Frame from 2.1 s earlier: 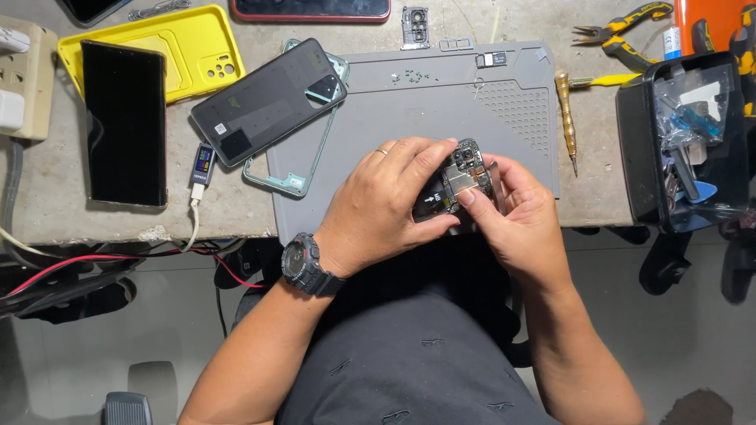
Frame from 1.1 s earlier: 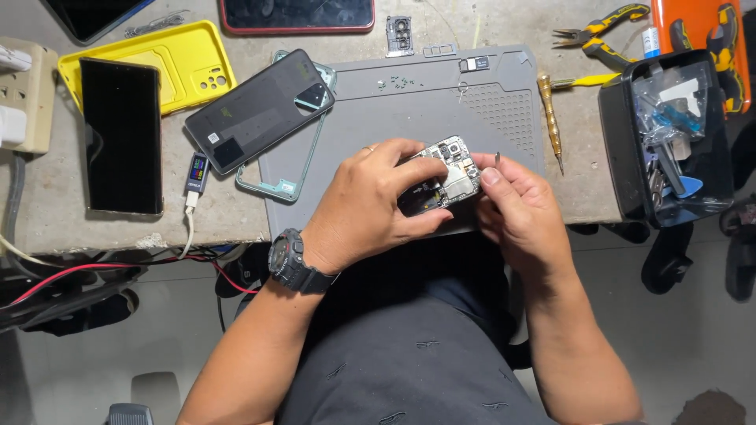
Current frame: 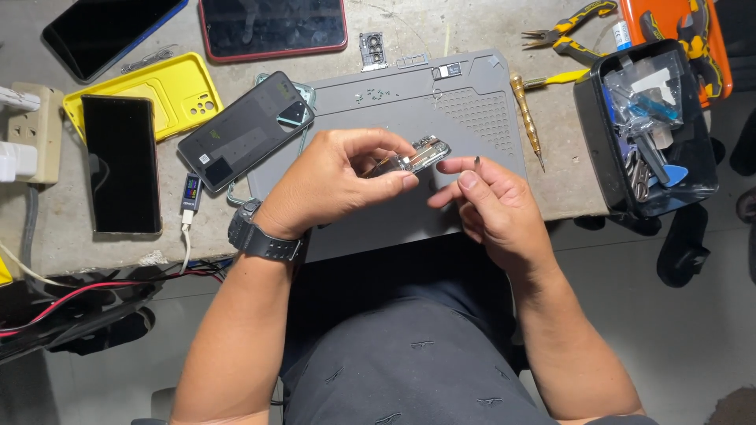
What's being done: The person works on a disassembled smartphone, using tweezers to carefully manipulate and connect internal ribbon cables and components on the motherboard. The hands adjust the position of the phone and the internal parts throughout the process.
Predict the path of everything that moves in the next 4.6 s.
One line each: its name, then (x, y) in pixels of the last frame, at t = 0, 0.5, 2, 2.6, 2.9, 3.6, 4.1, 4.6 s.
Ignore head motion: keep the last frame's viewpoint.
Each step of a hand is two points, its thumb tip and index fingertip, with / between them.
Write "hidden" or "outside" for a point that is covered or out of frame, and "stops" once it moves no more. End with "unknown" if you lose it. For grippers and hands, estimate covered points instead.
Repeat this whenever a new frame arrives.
disassembled smartphone: (387, 166) (398, 188) (398, 210) (397, 211) (397, 211) (396, 214) (392, 217) (391, 218)
metal tweezers: (477, 169) (474, 177) (469, 185) (467, 185) (466, 186) (461, 190) (462, 179) (448, 169)
left hand: (415, 180)/(416, 167) (431, 201)/(415, 169) (387, 176)/(399, 173) (390, 179)/(401, 177) (391, 177)/(401, 178) (392, 172)/(403, 180) (392, 178)/(400, 185) (392, 180)/(399, 187)
right hand: (463, 175)/(440, 168) (448, 182)/(437, 173) (447, 188)/(445, 187) (441, 187)/(442, 185) (438, 188)/(441, 187) (436, 192)/(439, 194) (434, 178)/(431, 172) (425, 166)/(421, 173)

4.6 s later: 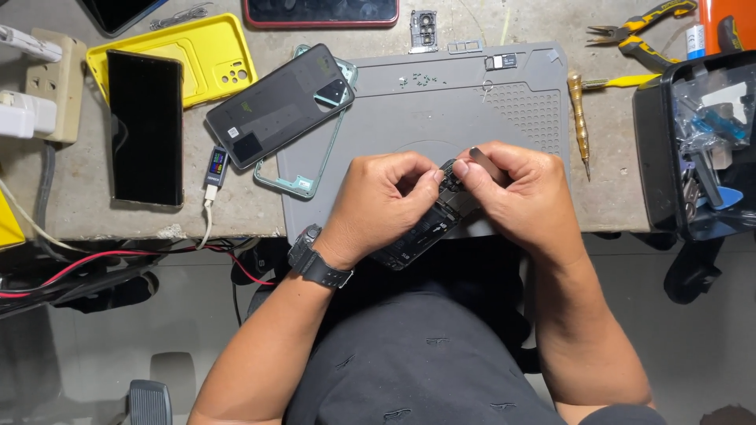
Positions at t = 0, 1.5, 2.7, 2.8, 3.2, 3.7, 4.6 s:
disassembled smartphone: (425, 214) (433, 220) (445, 211) stops
metal tweezers: (490, 168) (525, 196) (554, 168) (548, 173) (542, 182) (535, 202) (535, 176)
left hand: (433, 175)/(440, 183) (422, 157)/(434, 158) (448, 170)/(440, 124) (446, 169)/(438, 123) (444, 170)/(437, 124) (443, 171)/(435, 125) (448, 171)/(444, 127)
right hand: (466, 162)/(461, 168) (486, 190)/(492, 161) (529, 174)/(550, 162) (522, 175)/(541, 166) (516, 181)/(532, 176) (500, 191)/(513, 193) (513, 177)/(528, 171)

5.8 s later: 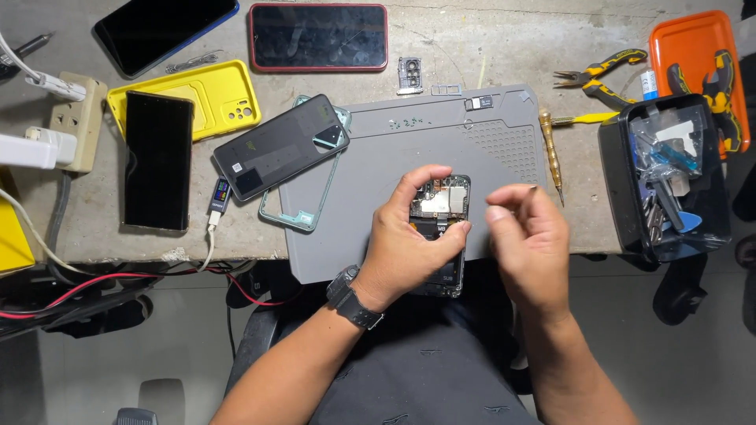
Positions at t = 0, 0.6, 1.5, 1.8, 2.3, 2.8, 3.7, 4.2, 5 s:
metal tweezers: (523, 204) (513, 201) (507, 200) (508, 200) (508, 199) (503, 201) stops
left hand: (462, 230)/(448, 175) (462, 223)/(455, 176) (433, 229)/(431, 166) (424, 223)/(435, 173) (420, 218)/(431, 172) (427, 221)/(440, 170) (418, 238)/(443, 159) (420, 237)/(445, 157) (428, 223)/(443, 157)
right hand: (494, 214)/(491, 203) (468, 199)/(484, 189) (462, 199)/(477, 187) (462, 201)/(476, 187) (462, 200)/(480, 185) (463, 203)/(475, 180) stops

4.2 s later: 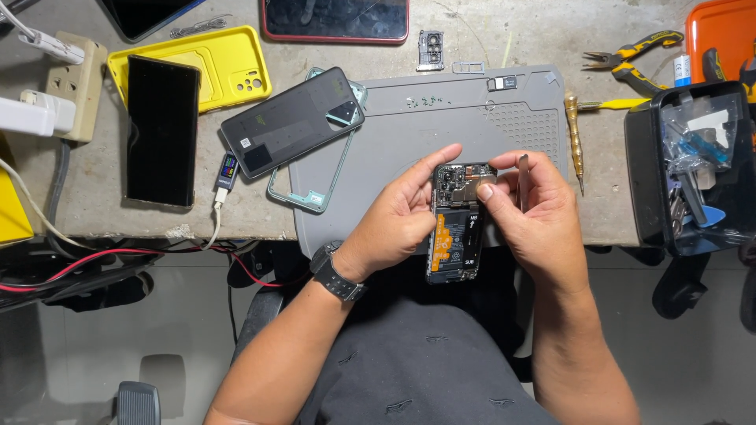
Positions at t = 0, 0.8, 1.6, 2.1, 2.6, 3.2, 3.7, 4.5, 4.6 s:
metal tweezers: (523, 184) (520, 182) (524, 187) (521, 183) (522, 181) (526, 178) (553, 194) (500, 209) (500, 209)
left hand: (435, 220)/(465, 137) (443, 207)/(462, 138) (443, 197)/(459, 147) (437, 194)/(452, 146) (440, 200)/(452, 142) (441, 212)/(458, 140) (432, 212)/(451, 154) (426, 209)/(440, 156) (427, 209)/(440, 155)
right hand: (482, 186)/(494, 160) (481, 185)/(494, 161) (482, 186)/(497, 165) (478, 183)/(493, 160) (481, 183)/(493, 156) (482, 180)/(495, 157) (569, 193)/(538, 180) (495, 209)/(510, 203) (494, 207)/(510, 203)

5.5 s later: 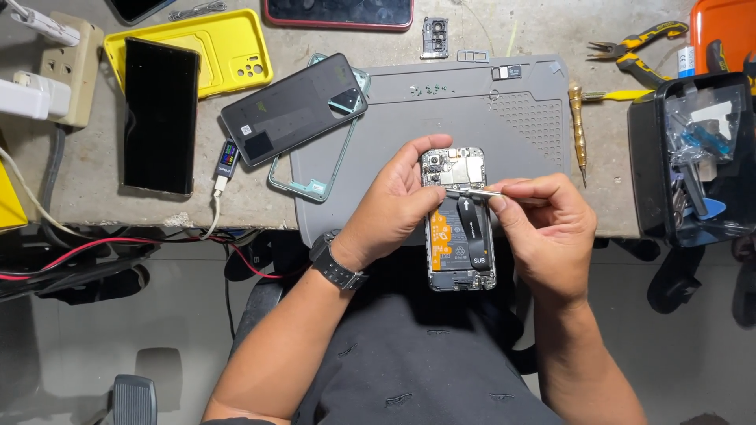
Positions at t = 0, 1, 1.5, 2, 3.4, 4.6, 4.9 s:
metal tweezers: (499, 195) (562, 166) (537, 162) (516, 179) (523, 173) stops
left hand: (437, 198)/(448, 141) (449, 184)/(460, 152) (445, 183)/(459, 146) (452, 197)/(459, 138) (448, 187)/(468, 153) (446, 181)/(466, 154) (443, 175)/(464, 153)
right hand: (493, 195)/(506, 190) (593, 159)/(581, 161) (507, 166)/(503, 154) (474, 180)/(486, 166) (485, 158)/(491, 153) (479, 170)/(487, 151) (478, 169)/(485, 150)

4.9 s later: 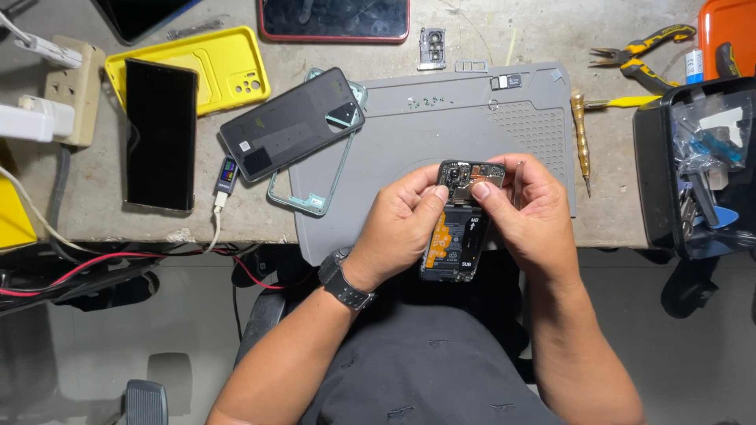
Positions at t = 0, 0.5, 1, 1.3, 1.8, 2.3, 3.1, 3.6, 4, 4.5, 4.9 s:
disassembled smartphone: (459, 221) (460, 225) (460, 223) (460, 222) (455, 211) (434, 194) (433, 186) (433, 183) (430, 181) stops
metal tweezers: (517, 185) (514, 189) (516, 188) (515, 188) (527, 191) (546, 176) (524, 174) (543, 185) stops
left hand: (441, 191)/(462, 168) (440, 185)/(460, 162) (442, 215)/(462, 161) (444, 215)/(461, 158) (484, 258)/(459, 147) (432, 232)/(458, 143) (441, 229)/(453, 154) (439, 213)/(446, 167) (441, 212)/(443, 170) (438, 213)/(450, 173) (439, 214)/(440, 176)
right hand: (476, 184)/(484, 164) (477, 185)/(485, 169) (481, 179)/(486, 167) (481, 179)/(486, 165) (488, 188)/(503, 179) (551, 183)/(530, 166) (522, 172)/(523, 160) (471, 214)/(467, 204) (470, 208)/(466, 201) (492, 201)/(476, 192) (487, 189)/(460, 175)

